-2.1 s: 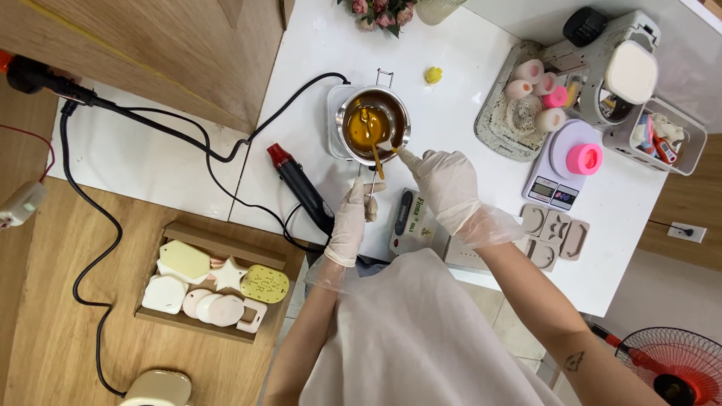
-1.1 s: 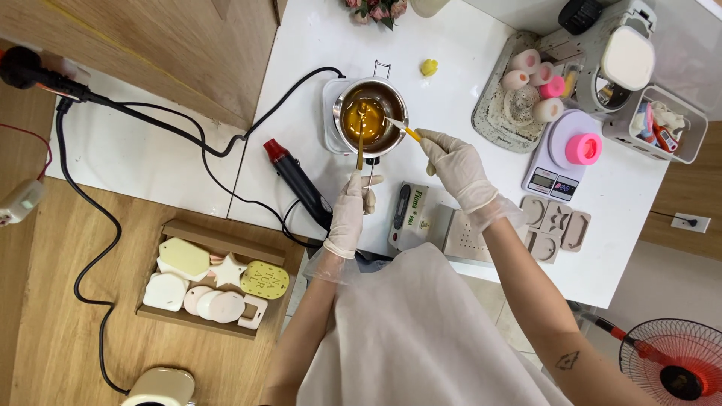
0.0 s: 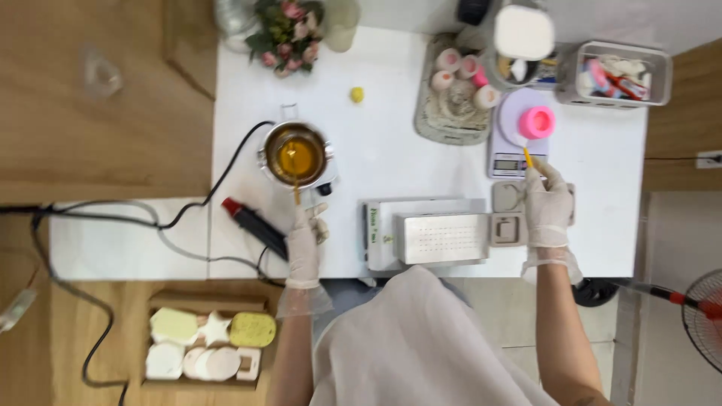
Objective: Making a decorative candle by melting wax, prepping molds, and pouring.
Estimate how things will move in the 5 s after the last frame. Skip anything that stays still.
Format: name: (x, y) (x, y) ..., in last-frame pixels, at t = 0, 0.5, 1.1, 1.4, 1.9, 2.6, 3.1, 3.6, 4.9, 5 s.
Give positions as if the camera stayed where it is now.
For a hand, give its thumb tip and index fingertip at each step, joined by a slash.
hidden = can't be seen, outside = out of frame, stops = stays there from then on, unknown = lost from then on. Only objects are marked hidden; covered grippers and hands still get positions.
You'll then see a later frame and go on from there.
yellow-handled craft knife: (528, 158) (573, 77) (519, 53) (519, 53) (519, 53) (519, 53) (519, 53) (519, 53) hidden hidden
round bright pink silicone mold: (537, 122) (537, 122) (522, 115) (531, 113) (450, 216) (435, 224) stops
black heat gun with red nozzle: (257, 227) (257, 227) (257, 227) (257, 227) (257, 227) (255, 215) (249, 281) (370, 353) (506, 246) (505, 247)
left hand: (295, 210)/(322, 208) (277, 222)/(281, 226) (259, 268)/(260, 263) (265, 269)/(267, 262) (272, 267)/(273, 261) (300, 223)/(266, 233) (274, 307)/(266, 299) (350, 402)/(346, 375) (402, 311)/(387, 307) (399, 310)/(384, 309)
right hand: (523, 170)/(526, 159) (565, 93)/(563, 89) (505, 128)/(547, 95) (512, 126)/(546, 101) (443, 237)/(457, 187) (425, 265)/(458, 216) (372, 338)/(368, 323) (367, 373)/(344, 405) (511, 248)/(526, 206) (508, 250)/(525, 208)

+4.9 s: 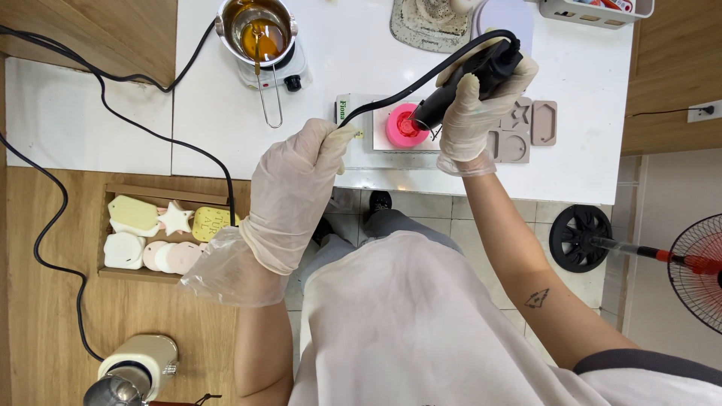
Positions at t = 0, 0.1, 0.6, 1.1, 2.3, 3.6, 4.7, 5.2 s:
black heat gun with red nozzle: (465, 86) (465, 87) (462, 86) (456, 83) (466, 90) (401, 176) (487, 77) (504, 106)
left hand: (348, 137)/(335, 141) (346, 138)/(333, 144) (345, 142)/(331, 148) (343, 143)/(331, 149) (325, 154)/(306, 141) (261, 289)/(238, 274) (298, 164)/(301, 150) (287, 154)/(275, 152)
right hand: (468, 80)/(492, 54) (466, 84)/(491, 56) (461, 84)/(487, 54) (454, 80)/(477, 49) (477, 89)/(496, 67) (373, 199)/(371, 187) (497, 77)/(489, 61) (529, 93)/(518, 80)

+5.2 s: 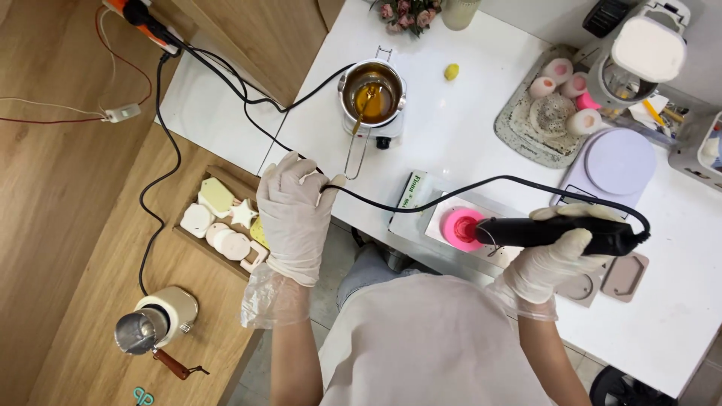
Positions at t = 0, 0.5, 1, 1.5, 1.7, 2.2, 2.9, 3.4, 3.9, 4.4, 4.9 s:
left hand: (336, 186)/(326, 181) (329, 175)/(316, 162) (307, 174)/(313, 149) (326, 188)/(346, 158) (324, 192)/(348, 165) (319, 217)/(344, 180) (325, 216)/(349, 184) (330, 214)/(354, 184) (335, 211)/(356, 185) (335, 210)/(353, 186) (328, 205)/(342, 187)
right hand: (582, 234)/(584, 213) (585, 250)/(583, 225) (569, 250)/(578, 228) (591, 232)/(601, 215) (592, 231)/(596, 214) (578, 226)/(580, 212) (583, 231)/(584, 217) (590, 238)/(587, 221) (589, 240)/(586, 223) (580, 238)/(578, 219) (571, 234)/(573, 214)

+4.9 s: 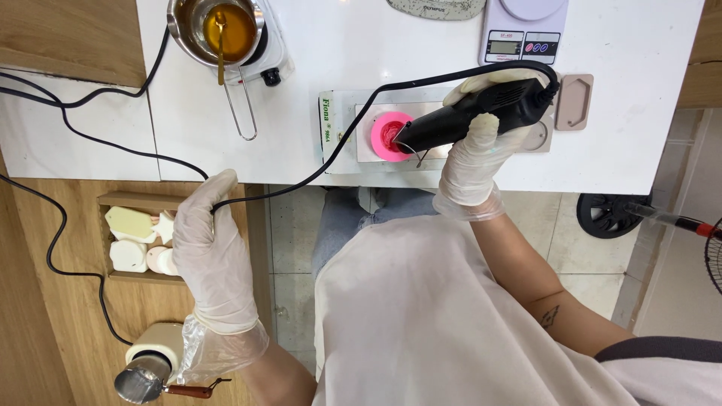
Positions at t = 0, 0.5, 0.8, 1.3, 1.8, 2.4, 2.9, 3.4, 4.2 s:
black heat gun with red nozzle: (473, 117) (471, 118) (470, 118) (469, 117) (470, 118) (461, 96) (445, 76) (429, 74) (420, 101)
right hand: (484, 124)/(488, 89) (482, 126)/(484, 91) (481, 128)/(483, 91) (478, 124)/(480, 87) (482, 125)/(483, 87) (474, 94)/(473, 55) (457, 65)/(453, 34) (440, 60)/(433, 33) (412, 129)/(417, 65)

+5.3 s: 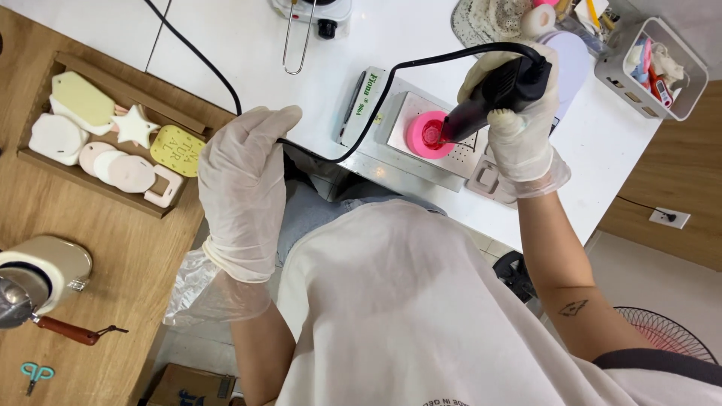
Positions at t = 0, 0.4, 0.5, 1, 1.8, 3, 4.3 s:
black heat gun with red nozzle: (496, 96) (476, 91) (472, 94) (459, 89) (480, 81) (519, 97) (535, 143)
right hand: (493, 120)/(503, 66) (473, 121)/(485, 59) (468, 121)/(478, 59) (453, 116)/(459, 58) (480, 79)/(474, 46) (547, 97)/(509, 66) (544, 164)/(548, 116)

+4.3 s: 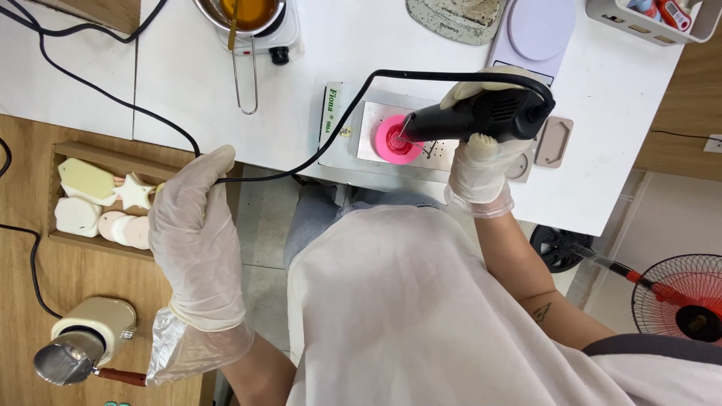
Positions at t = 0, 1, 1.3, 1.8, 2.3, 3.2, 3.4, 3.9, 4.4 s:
black heat gun with red nozzle: (474, 117) (466, 141) (467, 137) (467, 125) (469, 115) stops
right hand: (480, 140)/(486, 83) (466, 160)/(493, 110) (468, 147)/(491, 107) (470, 127)/(493, 87) (477, 123)/(483, 83) (472, 115)/(477, 84) (470, 115)/(472, 85) (465, 117)/(466, 87) (469, 129)/(473, 89)

